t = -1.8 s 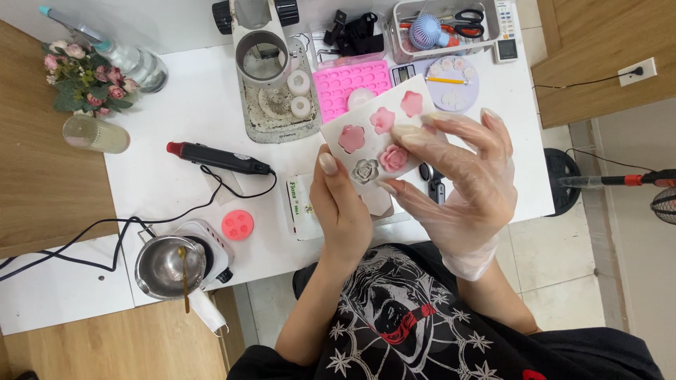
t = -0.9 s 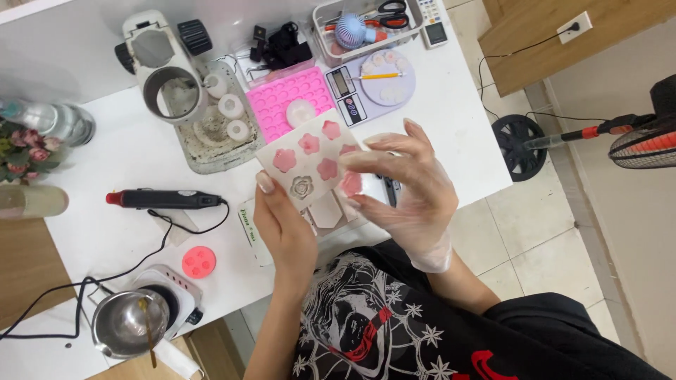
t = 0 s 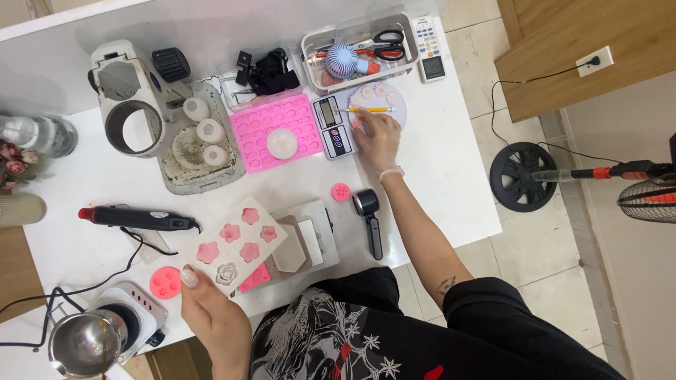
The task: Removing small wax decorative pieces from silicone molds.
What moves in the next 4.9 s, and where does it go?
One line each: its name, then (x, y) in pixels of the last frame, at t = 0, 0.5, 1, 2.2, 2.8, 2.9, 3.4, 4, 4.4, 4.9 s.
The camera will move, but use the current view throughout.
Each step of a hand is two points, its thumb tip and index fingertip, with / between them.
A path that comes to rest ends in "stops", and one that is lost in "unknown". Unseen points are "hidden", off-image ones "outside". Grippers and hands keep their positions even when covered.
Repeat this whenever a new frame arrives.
white silicone flower mold: (232, 246) (228, 253) (210, 271) (222, 260) (216, 263) (218, 265) (215, 263) (209, 263) (207, 257) (189, 274)
yellow sculpting tool: (368, 110) (358, 110) (350, 108) (268, 126) stops
pink wax flower: (356, 123) (355, 123) (355, 123) (360, 124) (400, 111) (399, 110) (352, 114) (351, 116) (331, 128) (286, 156)
pink wax flower: (208, 251) (206, 261) (184, 280) (197, 266) (191, 268) (192, 270) (190, 268) (184, 270) (177, 264) (203, 250)
pink wax flower: (230, 232) (226, 240) (205, 259) (219, 247) (214, 249) (215, 251) (213, 250) (207, 251) (200, 243) hidden
pink wax flower: (250, 215) (245, 224) (223, 239) (240, 232) (234, 233) (236, 235) (233, 233) (226, 235) (220, 224) hidden
pink wax flower: (268, 233) (263, 241) (243, 255) (256, 249) (251, 251) (253, 253) (251, 251) (244, 253) (241, 244) hidden
left hand: (187, 274)/(218, 285) (185, 284)/(216, 286) (164, 304)/(197, 303) (178, 287)/(207, 295) (169, 289)/(202, 291) (171, 290)/(203, 287) (168, 294)/(197, 304) (162, 294)/(196, 289) (148, 292)/(189, 277) (182, 272)/(208, 271)
right hand: (354, 129)/(359, 109) (372, 114)/(364, 100) (360, 116)/(351, 103) (356, 130)/(364, 104) (395, 116)/(415, 95) (394, 115)/(413, 95) (352, 116)/(361, 92) (347, 120)/(361, 95) (310, 136)/(317, 112) (189, 290)/(157, 271)

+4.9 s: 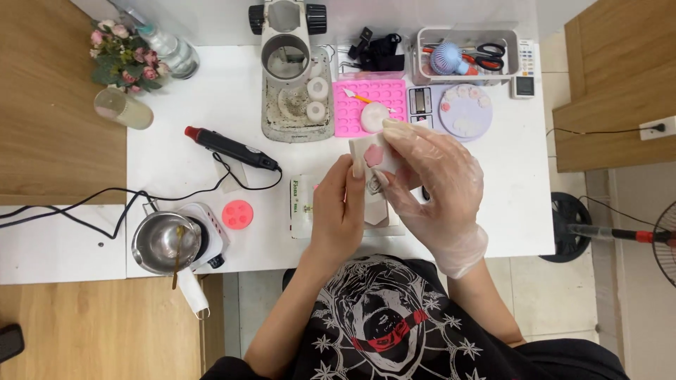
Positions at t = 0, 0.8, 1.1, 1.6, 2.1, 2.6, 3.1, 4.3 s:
white silicone flower mold: (374, 164) (353, 181) (364, 190) (355, 179) (348, 159) (345, 168) (348, 171) (374, 162)
pink wax flower: (373, 155) (356, 167) (363, 169) (362, 179) (357, 175) (358, 169) (365, 174) (375, 161)
left hand: (356, 167)/(364, 178) (326, 155)/(366, 161) (337, 159)/(372, 183) (340, 175)/(368, 175) (337, 176)/(348, 168) (340, 177)/(351, 170) (346, 178)/(354, 167) (335, 166)/(369, 157)
right hand: (380, 173)/(394, 135) (357, 189)/(356, 147) (369, 184)/(365, 147) (358, 195)/(360, 161) (350, 186)/(355, 160) (355, 183)/(362, 166) (353, 185)/(361, 161) (362, 181)/(377, 140)

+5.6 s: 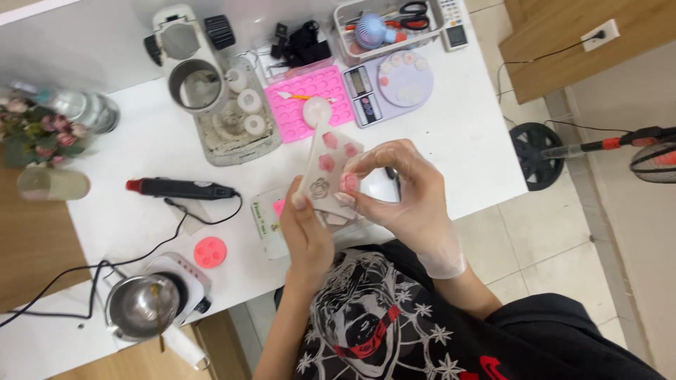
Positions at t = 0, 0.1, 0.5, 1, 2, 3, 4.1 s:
white silicone flower mold: (330, 171) (334, 173) (322, 180) (330, 173) (329, 174) (280, 162) (283, 183)
pink wax flower: (350, 183) (379, 161) (418, 87) (401, 84) stops
pink wax flower: (326, 163) (326, 164) (314, 173) (322, 165) (322, 169) (286, 165) (287, 181)
pink wax flower: (331, 140) (329, 144) (318, 155) (328, 147) (322, 147) (268, 134) (268, 148)
pink wax flower: (351, 150) (348, 153) (337, 163) (346, 156) (341, 155) (295, 117) (279, 139)
left hand: (297, 194)/(327, 176) (299, 193)/(325, 176) (291, 194)/(309, 180) (300, 184)/(316, 172) (292, 196)/(308, 180) (266, 165)/(282, 180) (265, 184)/(283, 183)
right hand: (346, 191)/(359, 169) (372, 173)/(385, 152) (416, 89)/(422, 83) (415, 86)/(417, 74) (381, 122)/(352, 125) (298, 174)/(291, 143) (284, 192)/(286, 162)

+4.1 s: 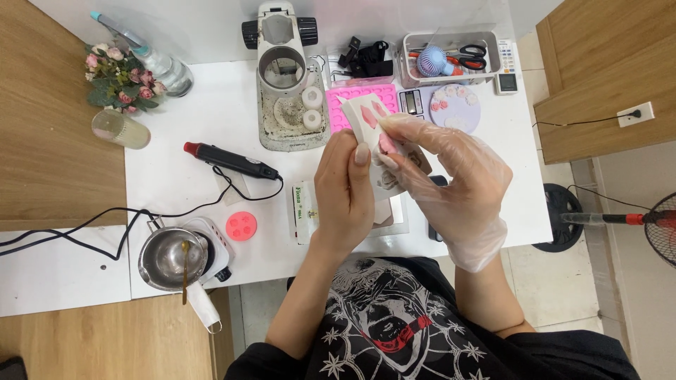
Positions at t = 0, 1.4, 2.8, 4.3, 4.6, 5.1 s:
white silicone flower mold: (380, 146) (400, 158) (392, 174) (410, 150) (404, 153) (394, 158)
pink wax flower: (387, 144) (495, 104) (449, 103) stops
pink wax flower: (369, 116) (379, 139) (374, 159) (394, 136) (397, 140) (401, 144)
pink wax flower: (380, 110) (406, 131) (396, 151) (416, 120) hidden hidden
left hand: (362, 146)/(370, 152) (374, 154)/(387, 162) (372, 169)/(380, 181) (377, 128)/(395, 146) (375, 134)/(389, 146) (376, 143)/(390, 136)
right hand: (383, 152)/(401, 122) (518, 96)/(515, 93) (470, 108)/(475, 101) (427, 144)/(449, 120) (407, 156)/(421, 119) (395, 157)/(411, 123)

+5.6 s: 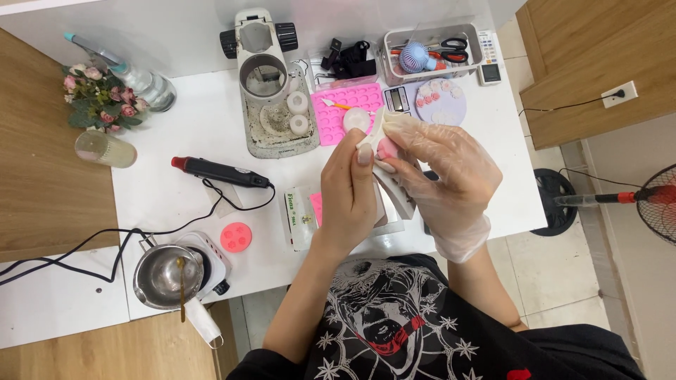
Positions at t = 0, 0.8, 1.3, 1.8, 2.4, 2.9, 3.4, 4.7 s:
white silicone flower mold: (387, 160) (395, 163) (395, 168) (411, 159) (387, 176) (401, 176) (394, 181) (375, 165)
pink wax flower: (387, 149) (402, 141) (397, 133) (426, 124) (470, 97) (455, 100) (444, 92) (444, 92)
pink wax flower: hidden hidden hidden (417, 133) (387, 156) (399, 157) (392, 162) (363, 157)
left hand: (365, 146)/(373, 154) (365, 149)/(373, 159) (360, 144)/(372, 166) (380, 139)/(388, 160) (361, 161)/(373, 179) (375, 158)/(385, 177) (369, 164)/(379, 179) (351, 159)/(358, 174)
right hand: (380, 157)/(399, 129) (401, 136)/(417, 128) (389, 142)/(404, 105) (434, 124)/(442, 98) (477, 92)/(487, 82) (465, 100)/(473, 88) (468, 98)/(478, 81) (385, 145)/(372, 142)

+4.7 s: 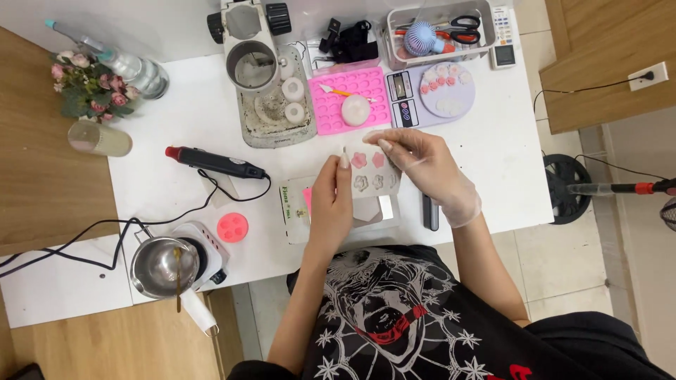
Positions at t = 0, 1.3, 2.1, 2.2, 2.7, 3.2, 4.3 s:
white silicone flower mold: (372, 169) (367, 171) (365, 185) (368, 191) (365, 200) (364, 199) (376, 187)
pink wax flower: (359, 160) hidden (362, 164) (366, 169) (362, 179) (361, 179) (374, 164)
left hand: (346, 163)/(354, 177) (357, 153)/(373, 147) (343, 157)/(369, 166) (342, 161)/(370, 170) (336, 165)/(365, 173) (333, 168)/(356, 188) (336, 167)/(361, 183)
right hand: (382, 149)/(369, 144) (371, 170)/(375, 140) (364, 177)/(370, 142) (363, 176)/(373, 142) (355, 187)/(363, 163) (358, 185)/(360, 161) (381, 156)/(381, 143)

